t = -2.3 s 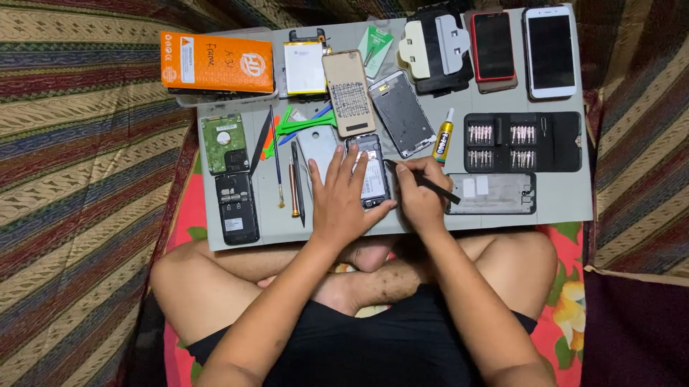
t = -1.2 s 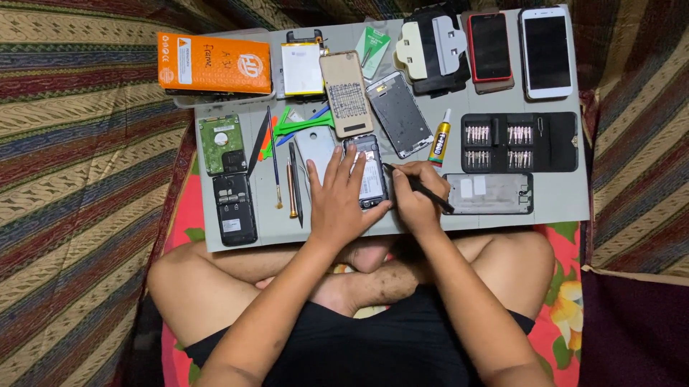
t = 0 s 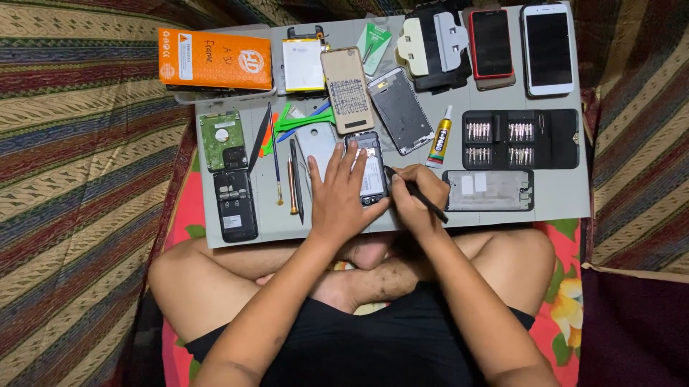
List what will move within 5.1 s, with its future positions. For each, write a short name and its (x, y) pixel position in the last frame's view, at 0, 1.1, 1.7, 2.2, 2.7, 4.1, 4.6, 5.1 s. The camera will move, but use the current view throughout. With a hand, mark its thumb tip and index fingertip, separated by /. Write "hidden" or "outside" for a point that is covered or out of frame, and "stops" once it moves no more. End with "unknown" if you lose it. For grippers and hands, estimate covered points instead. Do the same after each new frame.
black spudger stick: (418, 195) (422, 197) (421, 198) (423, 197) (426, 199) (429, 203) stops
right hand: (399, 173)/(400, 180) (401, 175)/(402, 182) (401, 174)/(402, 183) (402, 174)/(403, 184) (403, 178)/(404, 186) (407, 186)/(406, 195) stops

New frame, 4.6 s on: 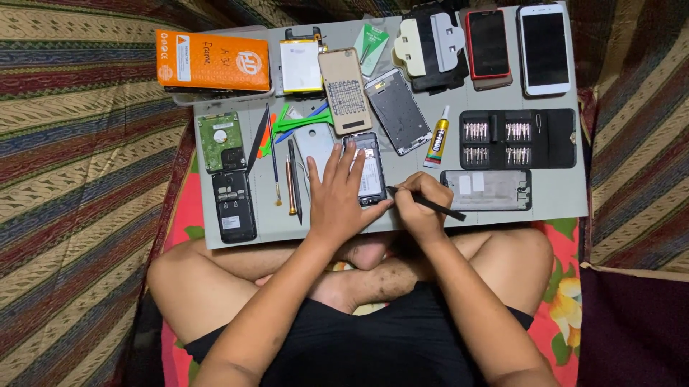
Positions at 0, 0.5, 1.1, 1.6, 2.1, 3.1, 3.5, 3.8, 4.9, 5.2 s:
left hand: (393, 200)/(363, 153) (393, 200)/(363, 153) (393, 201)/(364, 152) (394, 201)/(363, 152) (401, 209)/(399, 206) (386, 223)/(360, 194) (376, 190)/(358, 166) (382, 196)/(358, 161) stops
right hand: (406, 186)/(406, 195) (406, 186)/(406, 195) (407, 185)/(408, 195) (409, 184)/(410, 193) (409, 182)/(409, 188) (407, 177)/(408, 183) (401, 173)/(405, 175) (397, 179)/(405, 182) (400, 182)/(406, 190) (401, 184)/(406, 191)

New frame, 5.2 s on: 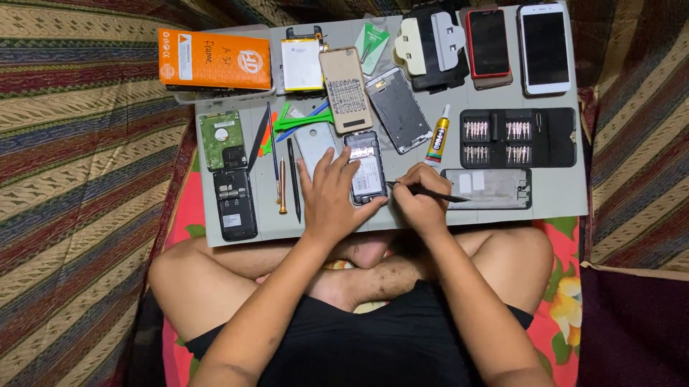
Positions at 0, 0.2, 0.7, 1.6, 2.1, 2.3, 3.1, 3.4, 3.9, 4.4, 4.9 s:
black spudger stick: (428, 192) (430, 192) (429, 192) (430, 191) (431, 191) (431, 192) (420, 177) (456, 188) (475, 112) (463, 118) (455, 126)
left hand: (385, 196)/(359, 163) (385, 197)/(359, 163) (386, 196)/(358, 163) (386, 197)/(358, 164) (386, 197)/(358, 164) (387, 197)/(359, 164) (387, 201)/(355, 158) (389, 203)/(357, 159) (386, 198)/(359, 167) (386, 198)/(361, 168) (367, 186)/(349, 163)
right hand: (402, 181)/(406, 188) (403, 182)/(406, 190) (402, 182)/(408, 190) (403, 183)/(407, 190) (403, 183)/(408, 192) (403, 182)/(408, 191) (407, 156)/(401, 155) (430, 162)/(430, 164) (457, 136)/(480, 108) (455, 130)/(474, 107) (429, 182)/(434, 177)

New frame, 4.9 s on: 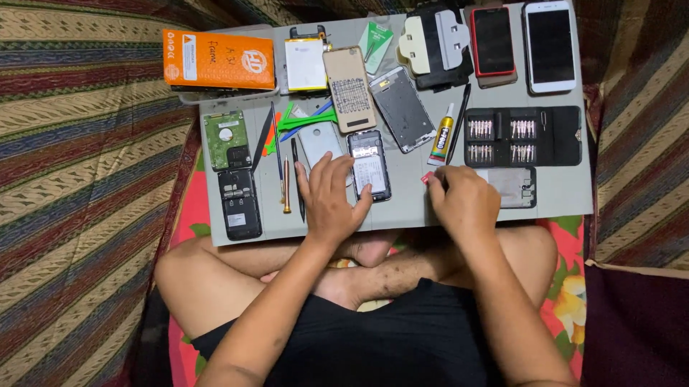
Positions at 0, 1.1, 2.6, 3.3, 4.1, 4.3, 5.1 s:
red SIM card: (427, 177) (493, 181) (481, 182) stops
flat metal pry tool with label: hidden hidden (328, 206) (315, 187) (309, 192) (306, 201) (423, 205)
white phone back cover: (321, 145) (321, 145) (321, 145) (331, 155) (330, 147) stops
left hand: (369, 185)/(352, 162) (369, 186)/(355, 166) (330, 203)/(312, 184) (300, 200)/(302, 194) (288, 189)/(285, 185) (291, 190)/(286, 185) (378, 207)/(374, 197)
right hand: (432, 180)/(436, 175) (492, 178)/(493, 171) (345, 203)/(346, 189) (316, 211)/(313, 199) (314, 213)/(309, 200) (306, 240)/(303, 208) (412, 219)/(433, 202)

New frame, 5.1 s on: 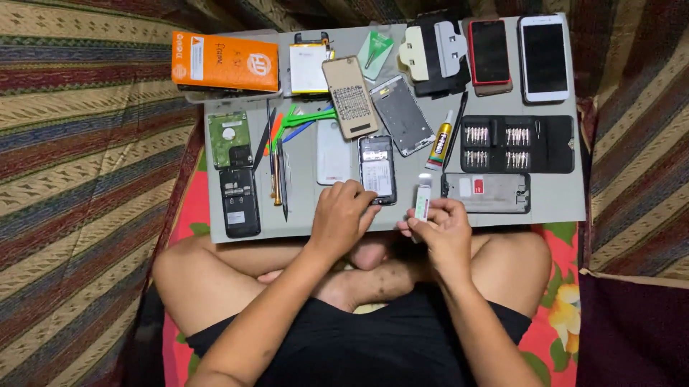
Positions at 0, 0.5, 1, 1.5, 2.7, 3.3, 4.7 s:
black phone with open back: (377, 170) (371, 206) (386, 219) (390, 217) (393, 206) (408, 206) (362, 193)
flat metal pry tool with label: (421, 206) (399, 229) (419, 225) (424, 221) (428, 210) (448, 209) (394, 215)
green plastic pry tool: (310, 116) (310, 116) (310, 116) (310, 116) (298, 137) (341, 141) (342, 147)
white phone back cover: (334, 149) (334, 149) (334, 149) (315, 161) (308, 163) stops
left hand: (377, 207)/(373, 197) (365, 244)/(362, 235) (351, 201)/(347, 185) (335, 201)/(331, 186) (291, 152)/(287, 140) (347, 162)/(343, 158) (367, 182)/(356, 178)
right hand: (410, 220)/(431, 204) (385, 228)/(399, 218) (400, 239)/(402, 217) (403, 233)/(406, 212) (408, 223)/(412, 201) (424, 224)/(427, 200) (388, 205)/(379, 193)

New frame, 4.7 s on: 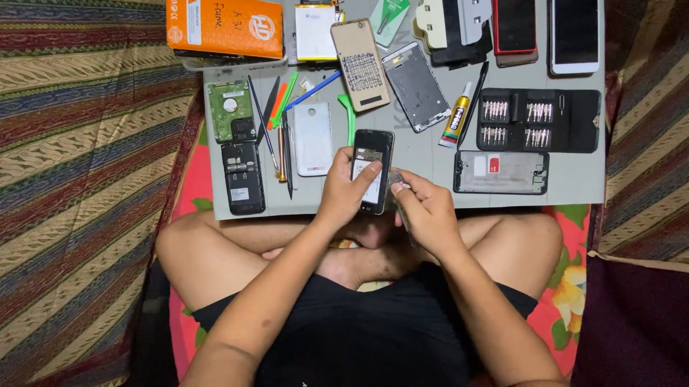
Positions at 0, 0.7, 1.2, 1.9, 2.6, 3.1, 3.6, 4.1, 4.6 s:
flat metal pry tool with label: (404, 196) (406, 195) (405, 199) (402, 209) (420, 201) (454, 180) (452, 135) (453, 128) (446, 124)
left hand: (375, 160)/(363, 156) (383, 168)/(366, 163) (378, 159)/(367, 156) (382, 157)/(370, 155) (377, 167)/(367, 162) (385, 179)/(372, 170) (386, 171)/(370, 165) stops
right hand: (397, 185)/(388, 172) (402, 190)/(391, 179) (406, 191)/(391, 177) (399, 208)/(386, 199) (423, 187)/(410, 168) (453, 166)/(441, 156) (431, 136)/(440, 124) (424, 132)/(432, 128) (416, 129)/(417, 131)

